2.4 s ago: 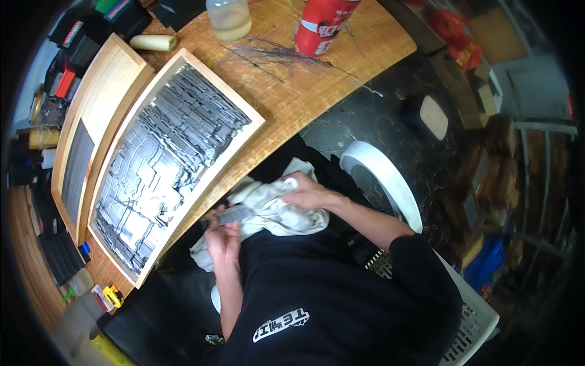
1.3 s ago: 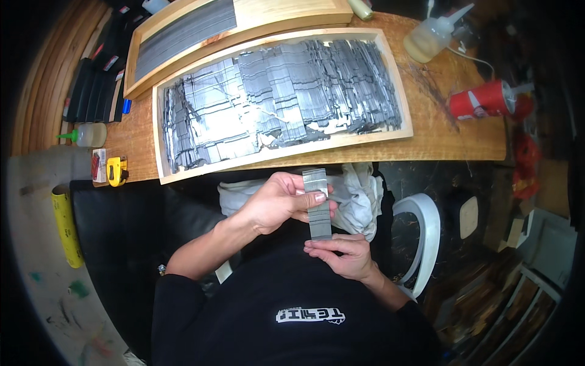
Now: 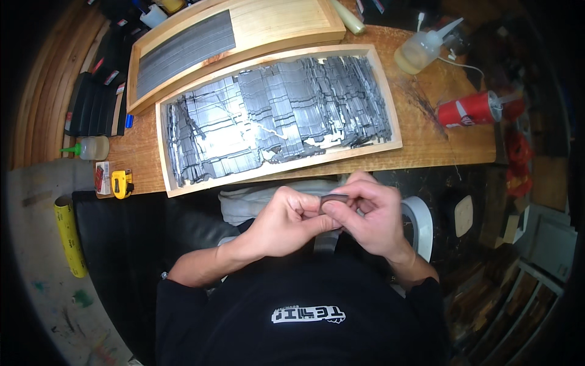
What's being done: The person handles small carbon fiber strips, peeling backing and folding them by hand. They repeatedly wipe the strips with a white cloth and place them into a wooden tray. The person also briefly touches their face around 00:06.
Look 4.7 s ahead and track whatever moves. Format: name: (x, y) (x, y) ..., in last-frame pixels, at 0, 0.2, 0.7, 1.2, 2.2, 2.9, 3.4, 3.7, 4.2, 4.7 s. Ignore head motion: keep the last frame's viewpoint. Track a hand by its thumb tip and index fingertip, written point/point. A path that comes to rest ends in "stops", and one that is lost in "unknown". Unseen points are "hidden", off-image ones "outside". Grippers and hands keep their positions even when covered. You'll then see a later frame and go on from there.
bundle of thin gray strips: (331, 210) (317, 215) (305, 211) (291, 206) (284, 213) (283, 209) (286, 210) (277, 197) (266, 202) (264, 203)
left hand: (341, 220)/(347, 213) (323, 201)/(329, 200) (320, 200)/(336, 187) (297, 210)/(300, 198) (291, 217)/(295, 209) (288, 213)/(292, 204) (287, 214)/(291, 205) (282, 199)/(285, 191) (274, 205)/(277, 197) (272, 204)/(275, 196)
right hand: (326, 206)/(329, 196) (319, 191)/(313, 194) (323, 211)/(317, 198) (287, 214)/(282, 196) (280, 219)/(279, 208) (280, 217)/(276, 198) (277, 223)/(275, 199) outside unknown

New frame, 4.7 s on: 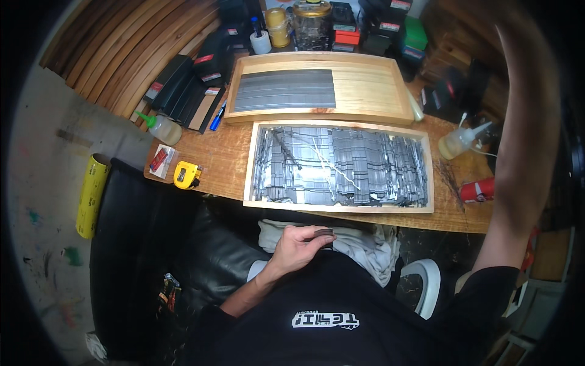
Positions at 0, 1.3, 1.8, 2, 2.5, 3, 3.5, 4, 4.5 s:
bundle of thin gray strips: (324, 235) (331, 235) (344, 259) (346, 253) (342, 247) stops
left hand: (330, 237)/(334, 232) (339, 240)/(340, 236) (354, 249)/(356, 248) (354, 241)/(357, 240) (343, 252)/(348, 243) (337, 251)/(341, 244) (340, 251)/(344, 244) (342, 252)/(347, 244) (345, 252)/(348, 244)
right hand: (404, 12)/outside (421, 56)/(420, 25) (366, 249)/(366, 242) (355, 231)/(347, 233) (340, 249)/(342, 241) (335, 247)/(337, 239) (337, 247)/(340, 240) (340, 248)/(344, 241) (344, 246)/(345, 239)

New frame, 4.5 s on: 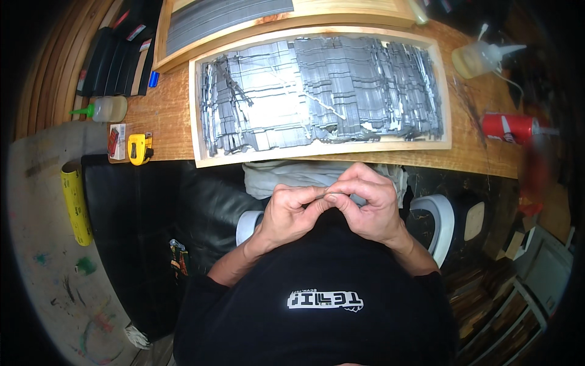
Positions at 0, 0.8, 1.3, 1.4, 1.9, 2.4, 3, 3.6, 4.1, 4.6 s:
bundle of thin gray strips: (324, 196) (369, 189) (387, 176) (382, 190) (337, 195) (324, 194) stops
left hand: (334, 201)/(337, 190) (378, 186)/(393, 175) (381, 179)/(397, 166) (378, 205)/(383, 196) (345, 189)/(349, 184) (331, 198)/(332, 187) (330, 200)/(331, 190) (331, 201)/(333, 188) stops
right hand: (330, 197)/(329, 189) (427, 176)/(430, 172) (385, 177)/(393, 165) (374, 196)/(380, 184) (339, 178)/(334, 170) (326, 197)/(321, 186) (327, 199)/(324, 189) (331, 197)/(334, 191) (332, 196)/(336, 190) (336, 195)/(340, 190)

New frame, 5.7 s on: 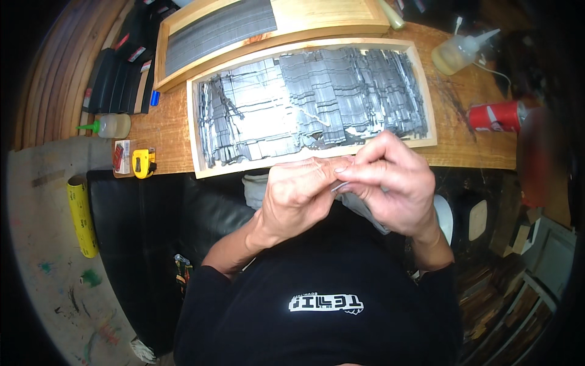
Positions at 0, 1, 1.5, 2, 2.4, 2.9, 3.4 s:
bundle of thin gray strips: (341, 185) (307, 208) (310, 204) (311, 205) (310, 205) (311, 204) (317, 201)
left hand: (337, 179)/(355, 163) (319, 207)/(321, 204) (320, 208)/(321, 204) (319, 208)/(323, 201) (322, 209)/(324, 198) (324, 207)/(326, 198) (330, 206)/(329, 205)
right hand: (342, 189)/(338, 169) (305, 211)/(304, 205) (309, 210)/(308, 197) (311, 210)/(307, 200) (312, 209)/(310, 199) (315, 206)/(312, 198) (320, 203)/(319, 195)

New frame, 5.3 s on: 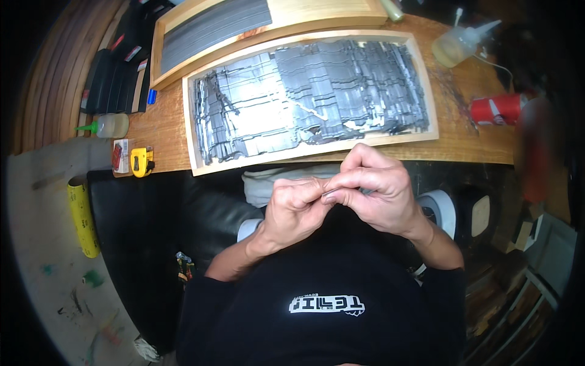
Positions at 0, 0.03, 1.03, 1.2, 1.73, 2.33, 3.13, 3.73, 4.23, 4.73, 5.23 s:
bundle of thin gray strips: (327, 193) (324, 195) (315, 200) (328, 199) (321, 199) (309, 185) (376, 175) (364, 201) (361, 196) (364, 209) (360, 209)
left hand: (337, 191)/(345, 178) (335, 196)/(340, 185) (328, 202)/(332, 196) (329, 203)/(333, 196) (330, 204)/(328, 200) (312, 179)/(316, 175) (343, 182)/(351, 171) (372, 182)/(375, 170) (367, 186)/(372, 185) (372, 202)/(374, 208) (367, 201)/(371, 206)
right hand: (330, 195)/(329, 183) (326, 198)/(324, 186) (317, 204)/(315, 193) (318, 206)/(315, 191) (320, 205)/(320, 194) (337, 222)/(334, 212) (364, 195)/(362, 194) (361, 233)/(357, 231) (354, 232)/(351, 227) (371, 176)/(367, 184) (359, 182)/(355, 186)

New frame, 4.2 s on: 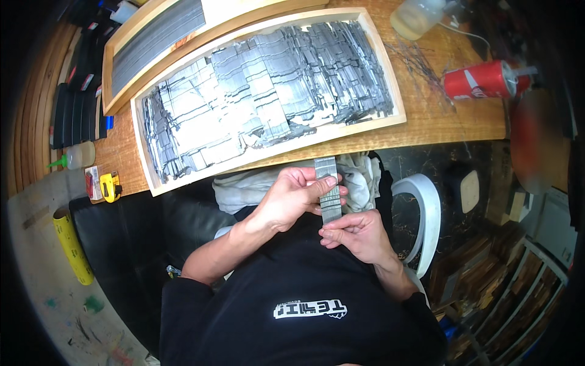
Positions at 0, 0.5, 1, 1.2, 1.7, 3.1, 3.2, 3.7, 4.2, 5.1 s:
bundle of thin gray strips: (329, 192) (331, 207) (327, 208) (326, 207) (315, 200) (304, 219) (304, 219) (302, 220) (301, 219) hidden
left hand: (333, 182)/(340, 180) (340, 199)/(343, 205) (334, 198)/(340, 203) (331, 196)/(336, 202) (321, 184)/(328, 182) (311, 204)/(319, 203) (311, 204)/(319, 202) (309, 207)/(318, 201) (309, 206)/(317, 200) (272, 184)/(262, 133)
right hand: (327, 231)/(323, 226) (335, 171)/(332, 180) (322, 180)/(319, 184) (316, 183)/(314, 183) (314, 170)/(308, 174) (303, 189)/(297, 191) (303, 190)/(294, 190) (308, 195)/(299, 177) (307, 192)/(307, 175) (251, 182)/(238, 173)

